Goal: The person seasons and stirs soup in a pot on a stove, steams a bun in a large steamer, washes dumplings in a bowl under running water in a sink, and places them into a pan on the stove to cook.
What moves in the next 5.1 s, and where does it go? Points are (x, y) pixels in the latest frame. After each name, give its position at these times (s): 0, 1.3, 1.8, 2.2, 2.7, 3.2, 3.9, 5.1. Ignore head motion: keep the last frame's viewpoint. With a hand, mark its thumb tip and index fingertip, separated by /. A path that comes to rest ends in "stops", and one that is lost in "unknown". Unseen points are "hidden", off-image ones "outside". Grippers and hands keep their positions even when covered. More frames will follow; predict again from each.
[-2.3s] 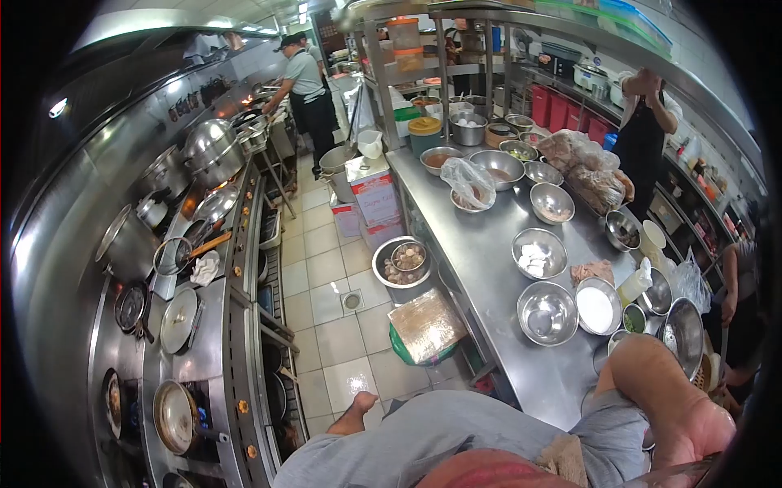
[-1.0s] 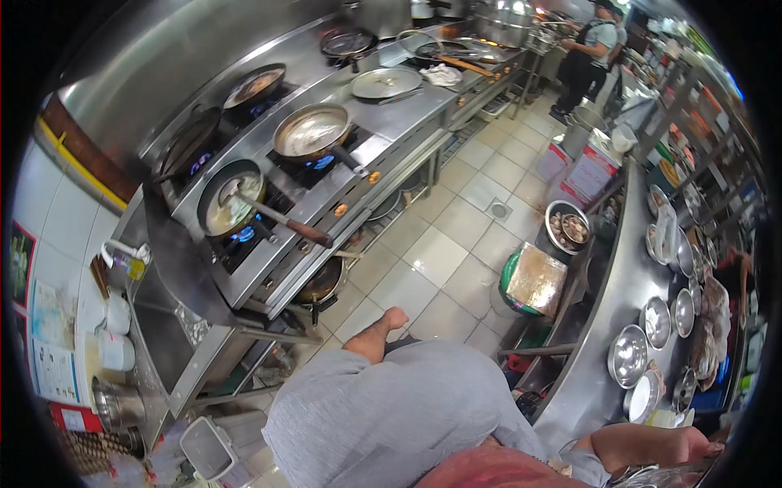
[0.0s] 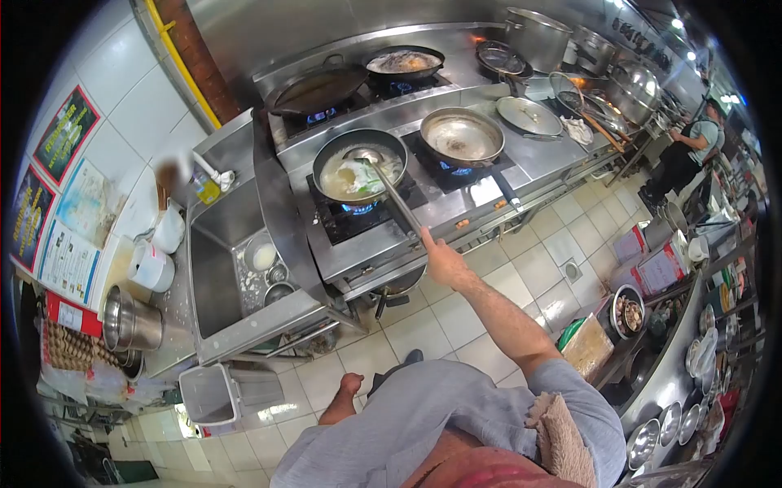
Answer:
long steel ladle with dark wooden handle: (396, 199) (407, 195) (409, 191) (392, 209) (410, 194) (381, 204) (416, 197) (419, 212)
left hand: (360, 377)/(361, 379) (368, 341)/(367, 345) (361, 347)/(360, 350) (362, 344)/(361, 348) (365, 347)/(363, 352) (367, 347)/(367, 350) (372, 341)/(371, 344) (364, 210)/(365, 182)
right hand: (435, 265)/(428, 228) (463, 250)/(448, 220) (430, 244)/(432, 213) (420, 263)/(417, 236) (433, 250)/(433, 215) (414, 259)/(411, 228) (472, 252)/(457, 218) (469, 302)/(466, 257)

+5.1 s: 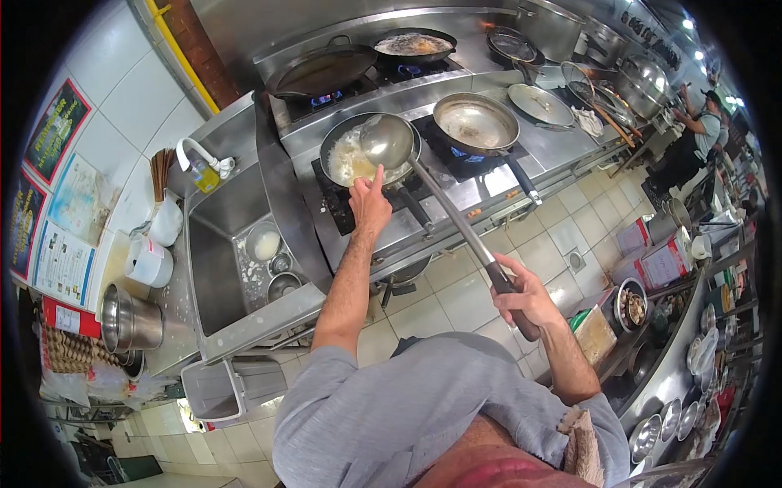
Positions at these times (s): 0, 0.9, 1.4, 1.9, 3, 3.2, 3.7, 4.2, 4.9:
long steel ladle with dark wooden handle: (448, 207) (416, 186) (418, 184) (411, 174) stops
empty steel mixing bowl: (644, 439) (644, 439) (644, 439) (644, 439) (651, 437) (645, 437) outside (257, 471) (202, 283)
left hand: (379, 199)/(381, 170) (287, 429)/(407, 445) (419, 291)/(422, 288) (394, 320)/(392, 321) (558, 329)/(555, 326) (570, 322)/(567, 320) (601, 365)/(600, 363) (519, 386)/(522, 385) outside
right hand: (498, 303)/(494, 255) (452, 245)/(445, 209) (476, 238)/(458, 211) (537, 279)/(551, 260) (633, 433)/(631, 441) (626, 432)/(625, 441) outside (276, 452)/(270, 441) (202, 279)/(216, 263)

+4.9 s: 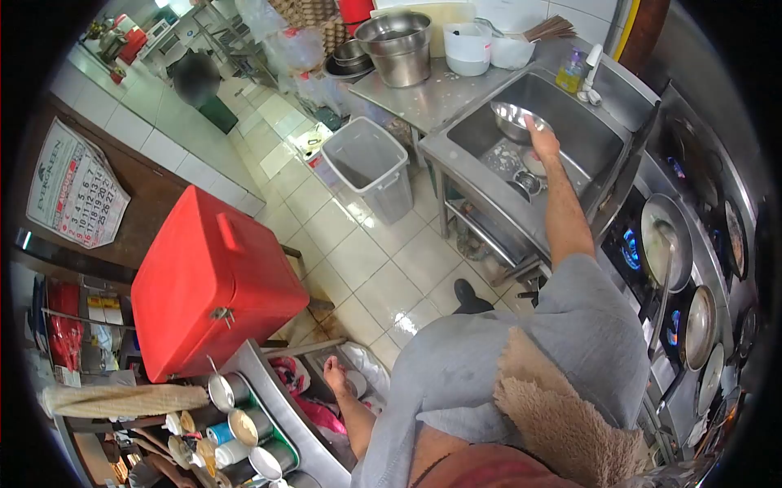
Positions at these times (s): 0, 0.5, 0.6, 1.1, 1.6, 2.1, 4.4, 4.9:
left hand: (335, 357)/(336, 358) (412, 354)/(413, 363) (401, 342)/(400, 352) unknown
right hand: (525, 121)/(539, 130) (513, 104)/(512, 102) (504, 104)/(503, 102) (500, 107)/(498, 105) (504, 107)/(503, 105) (535, 106)/(535, 101) unknown

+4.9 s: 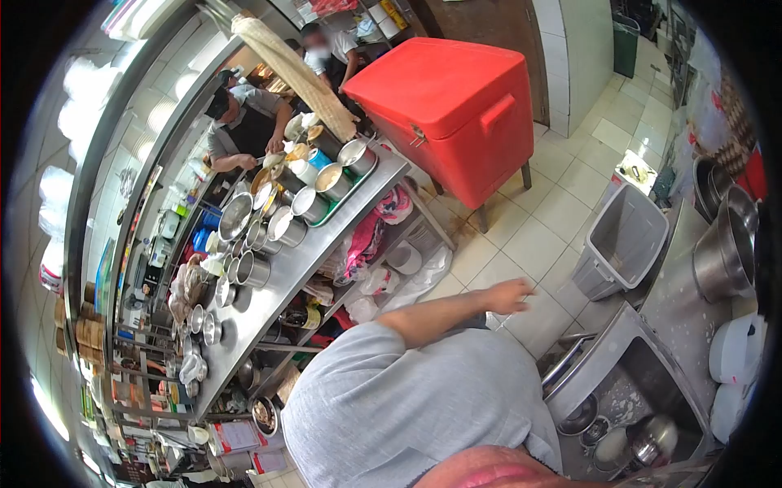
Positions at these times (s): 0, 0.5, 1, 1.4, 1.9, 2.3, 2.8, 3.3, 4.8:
empty steel mixing bowl: (654, 440) (636, 389) (592, 318) (550, 287) (470, 261) (426, 255) (385, 263) (376, 270) (399, 315)
left hand: (525, 311)/(533, 296) (626, 368)/(656, 346) (566, 302)/(591, 275) (516, 280)/(524, 245) (320, 236)/(311, 217) (203, 235)/(202, 233) (209, 235)/(208, 233) (218, 236)/(218, 238) (263, 145)/(264, 144)
right hand: (674, 458)/(680, 461) (671, 456)/(677, 446) (683, 441)/(696, 443) (639, 349)/(656, 325) (493, 282)/(502, 262) (443, 280)/(453, 269) (400, 290)/(413, 280) (388, 302)/(403, 293) (401, 349)/(420, 344)

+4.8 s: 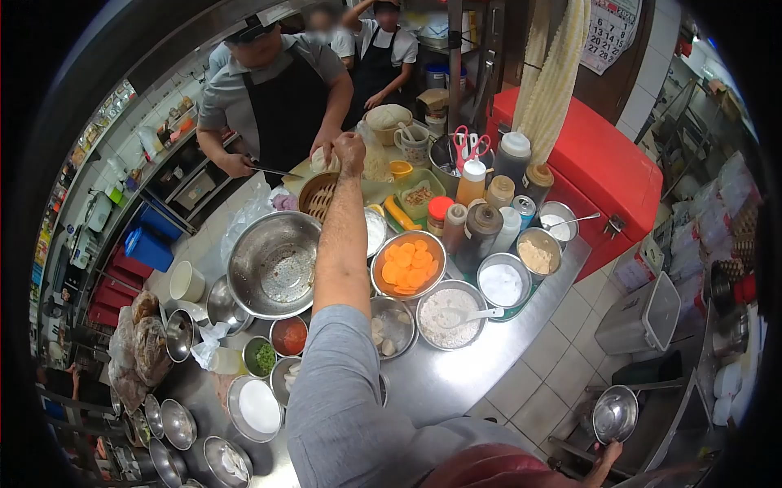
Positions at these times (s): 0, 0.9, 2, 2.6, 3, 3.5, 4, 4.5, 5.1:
empty steel mixing bowl: (615, 414) hidden (364, 478) (265, 479) stops
steel bowl of white dumplings: (227, 462) (227, 462) (227, 462) (227, 462) (227, 462) (227, 462) (222, 455) (212, 445) (212, 445)
left hand: (365, 132)/(360, 131) (466, 393)/(461, 369) outside outside outside outside (235, 482)/(236, 479) outside outside
right hand: (611, 439)/(618, 429) (632, 360)/(634, 351) outside/(392, 480) outside/(359, 469) (362, 476)/(361, 459) (369, 461)/(368, 445) (309, 479)/(308, 459) (341, 457)/(340, 449) (388, 464)/(389, 456)

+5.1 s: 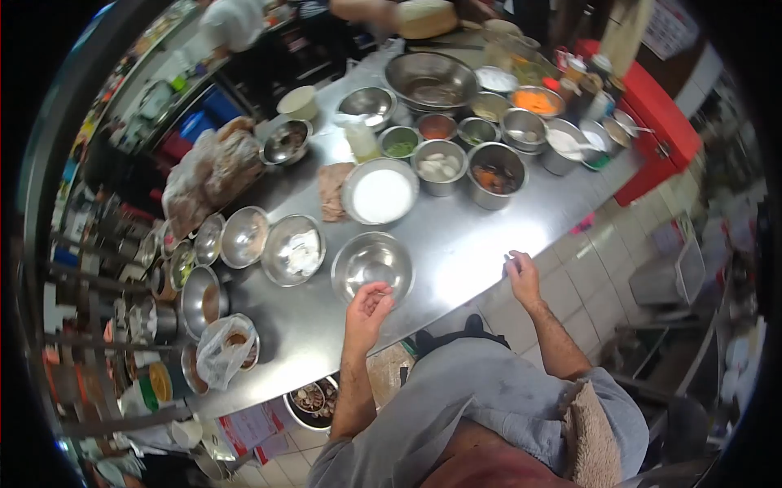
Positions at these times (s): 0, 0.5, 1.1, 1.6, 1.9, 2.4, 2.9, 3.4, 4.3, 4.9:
bamboo steamer basket with large white bun: (425, 18) (425, 18) (404, 66) (435, 108) (521, 307) outside outside outside outside outside
left hand: (387, 297)/(383, 284) (477, 242)/(462, 224) (356, 81)/(369, 75) (367, 120)/(377, 104) (400, 296)/(412, 255) outside/(366, 482) outside outside unknown
right hand: (510, 263)/(511, 254) (574, 323)/(576, 315) (585, 332)/(587, 325) (593, 248)/(600, 225) (539, 288)/(540, 266) (445, 462)/(435, 473) outside outside outside outside

